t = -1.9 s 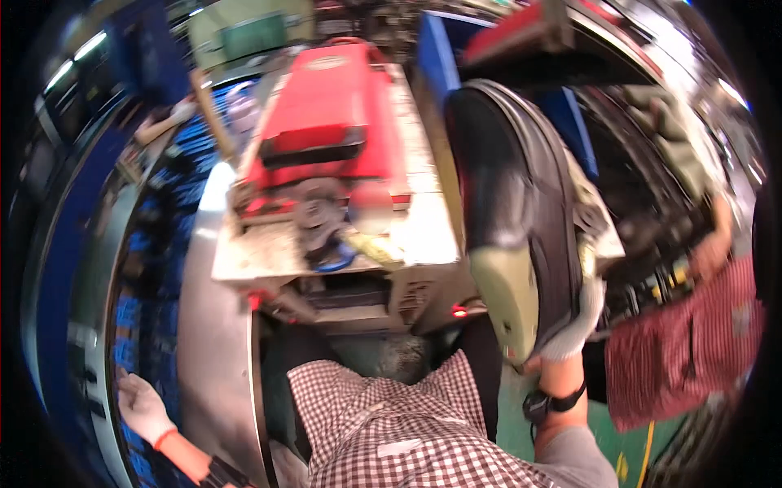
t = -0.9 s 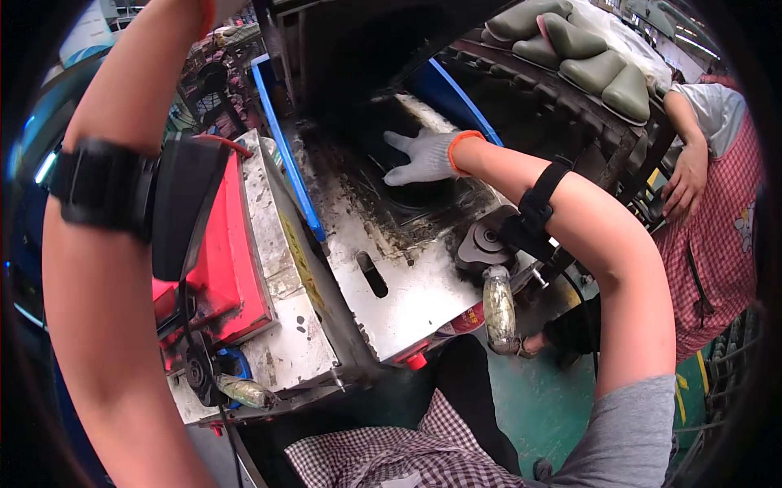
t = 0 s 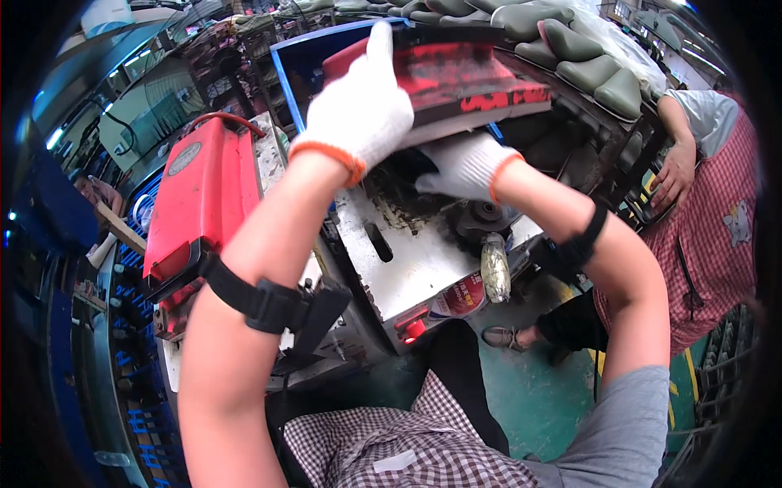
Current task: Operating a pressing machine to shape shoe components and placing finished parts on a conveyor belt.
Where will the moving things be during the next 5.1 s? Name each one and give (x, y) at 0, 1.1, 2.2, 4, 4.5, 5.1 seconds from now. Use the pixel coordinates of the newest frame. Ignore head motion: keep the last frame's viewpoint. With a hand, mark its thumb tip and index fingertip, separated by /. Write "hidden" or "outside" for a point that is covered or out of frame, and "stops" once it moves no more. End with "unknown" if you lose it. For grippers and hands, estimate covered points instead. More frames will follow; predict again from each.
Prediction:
red press lid with black handle: (434, 85) (395, 120) stops
left hand: (386, 87)/(373, 31) (378, 231)/(360, 179) (179, 302)/(162, 272) (106, 306)/(112, 295) (126, 367)/(130, 357) (147, 371)/(151, 364)
right hand: (425, 184)/(418, 139) (484, 272)/(506, 244) (233, 336)/(225, 298) (229, 340)/(227, 309) (244, 324)/(234, 295) (236, 334)/(232, 306)

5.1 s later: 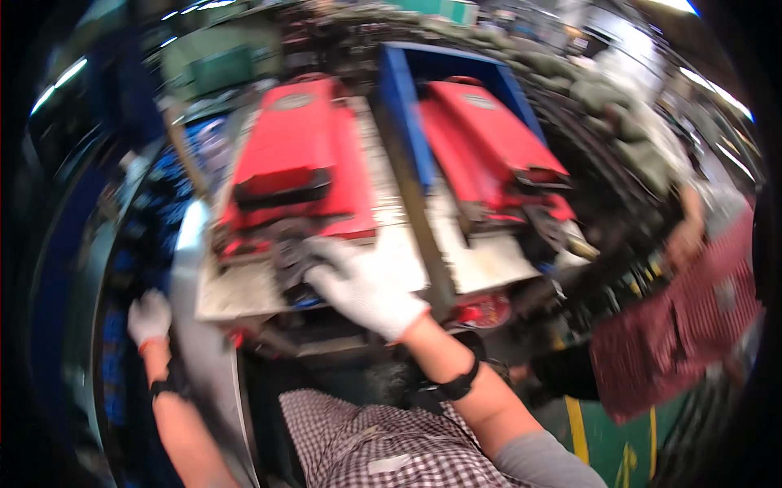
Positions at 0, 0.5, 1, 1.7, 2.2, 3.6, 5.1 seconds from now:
black shoe on green last: hidden hidden hidden (338, 157) (359, 139) (149, 319) (149, 319)
black shoe on green last: hidden hidden hidden hidden hidden (127, 435) (315, 168)
red press lid with black handle: (299, 152) (299, 152) (327, 160) (342, 76) (324, 57) (324, 57) (330, 73)
left hand: (166, 289)/(174, 283) (200, 223)/(200, 192) (262, 218)/(280, 180) (273, 76)/(266, 38) (212, 225)/(220, 202) (116, 411)/(140, 449) (202, 67)/(186, 30)
right hand: (334, 268)/(334, 244) (327, 269)/(312, 252) (266, 316)/(270, 269) (310, 184)/(317, 156) (325, 147)/(313, 144) (348, 221)/(346, 208) (293, 187)/(318, 157)

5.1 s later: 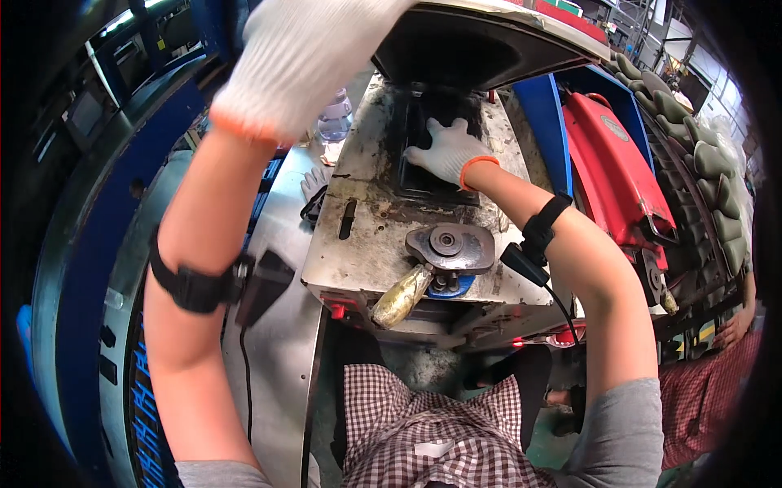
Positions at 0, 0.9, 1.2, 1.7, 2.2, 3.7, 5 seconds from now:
black shoe on green last: hidden hidden hidden hidden hidden (318, 276) (175, 290)
red press lid with black handle: (489, 43) (444, 126) (447, 133) (438, 133) stops
cam latch with taped handle: (655, 281) (655, 281) (655, 281) (655, 281) (658, 294) hidden (636, 321)
cam latch with taped handle: (434, 256) (432, 252) (447, 256) (448, 239) stops
left hand: outside (494, 171)/(464, 172) (485, 192)/(461, 180) (497, 158)/(493, 143) (609, 275)/(629, 253) (346, 314)/(348, 283) (284, 329)/(262, 306)
right hand: (412, 153)/(439, 125) (418, 302)/(373, 287) (442, 287)/(401, 285) (663, 273)/(668, 261) (634, 339)/(643, 311) (513, 272)/(498, 229) (485, 257)/(480, 227)

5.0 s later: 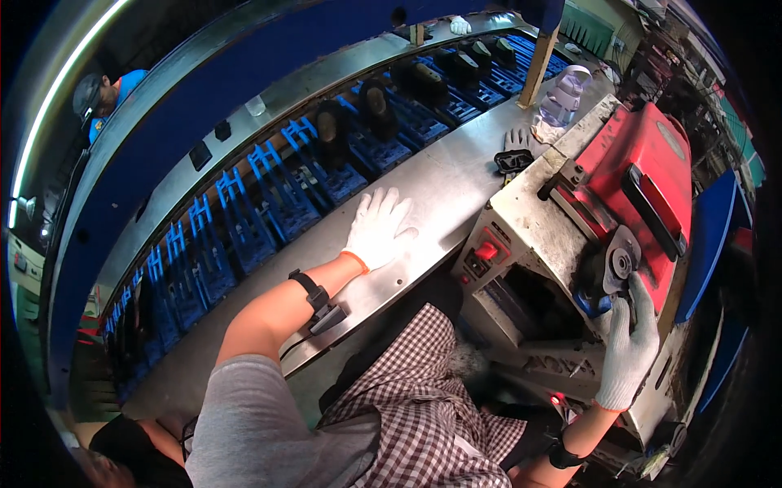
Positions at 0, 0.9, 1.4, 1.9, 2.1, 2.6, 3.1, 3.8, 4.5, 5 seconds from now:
black shoe on green last: hidden hidden hidden (230, 194) (230, 194) (221, 190) (224, 190) (267, 193) (699, 371) (708, 339)
left hand: (410, 234)/(407, 201) (410, 230)/(408, 202) (408, 229)/(407, 203) (409, 229)/(408, 203) (409, 230)/(408, 204) (244, 172)/(232, 195) (254, 163)/(231, 201) (247, 193)/(265, 188) (630, 380)/(647, 296) unknown

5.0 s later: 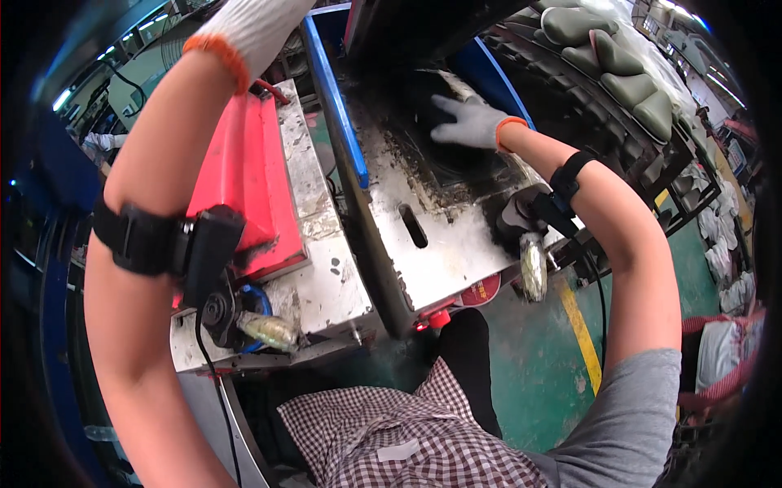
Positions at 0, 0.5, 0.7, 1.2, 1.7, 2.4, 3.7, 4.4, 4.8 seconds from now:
black shoe on green last: (434, 120) (449, 119) (453, 119) hidden hidden hidden hidden hidden hidden
red press lid with black handle: (422, 27) (430, 23) (469, 23) (446, 103) (443, 101) (436, 114) stops
cam latch with taped handle: (529, 229) (529, 229) (529, 229) (528, 211) (526, 203) (530, 208) (530, 208) (530, 208) hidden
left hand: outside outside outside (437, 192)/(417, 138) (439, 214)/(418, 158) (252, 246)/(234, 242) (233, 239)/(222, 243) (231, 246)/(219, 252) (264, 232)/(241, 224)
right hand: (437, 134)/(439, 94) (455, 132)/(454, 90) (495, 216)/(486, 165) (517, 275)/(506, 259) (534, 245)/(538, 223) (264, 323)/(240, 286) (252, 330)/(230, 301) (245, 332)/(221, 300) (265, 314)/(244, 282)

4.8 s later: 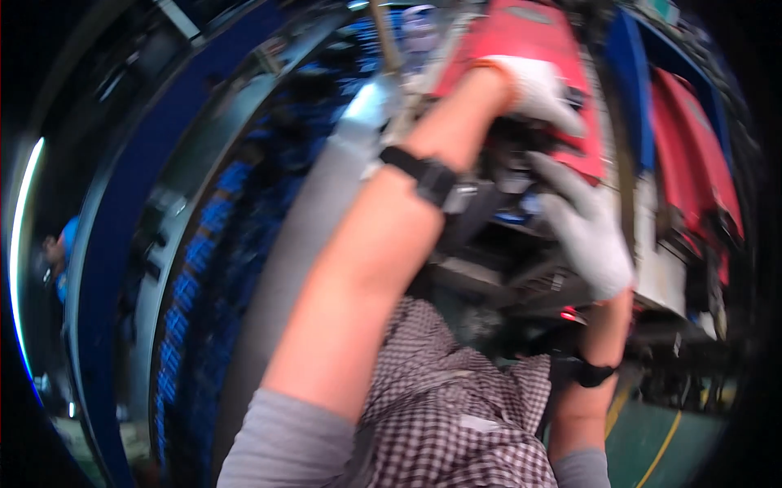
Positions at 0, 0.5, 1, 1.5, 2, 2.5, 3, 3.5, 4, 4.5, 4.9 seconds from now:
red press lid with black handle: (532, 67) (532, 67) (532, 67) (532, 67) (532, 67) (532, 67) (532, 67) (532, 67) (533, 63) (568, 1) outside
cam latch with taped handle: (519, 165) (519, 165) (519, 165) (519, 165) (519, 165) (519, 165) (519, 165) (519, 165) (503, 174) stops
left hand: (580, 142)/(541, 119) (579, 143)/(549, 124) (584, 143)/(547, 124) (581, 144)/(548, 124) (582, 145)/(550, 124) (583, 144)/(552, 124) (581, 142)/(547, 123) (577, 143)/(544, 122) (565, 130)/(552, 108) outside (464, 26)/outside
right hand: (547, 201)/(539, 163) (549, 192)/(547, 152) (552, 190)/(550, 154) (556, 191)/(551, 160) (557, 189)/(553, 155) (558, 193)/(555, 160) (558, 191)/(554, 159) (553, 189)/(547, 160) (433, 235)/(470, 168) (537, 102)/(547, 74) (510, 60)/(514, 59)

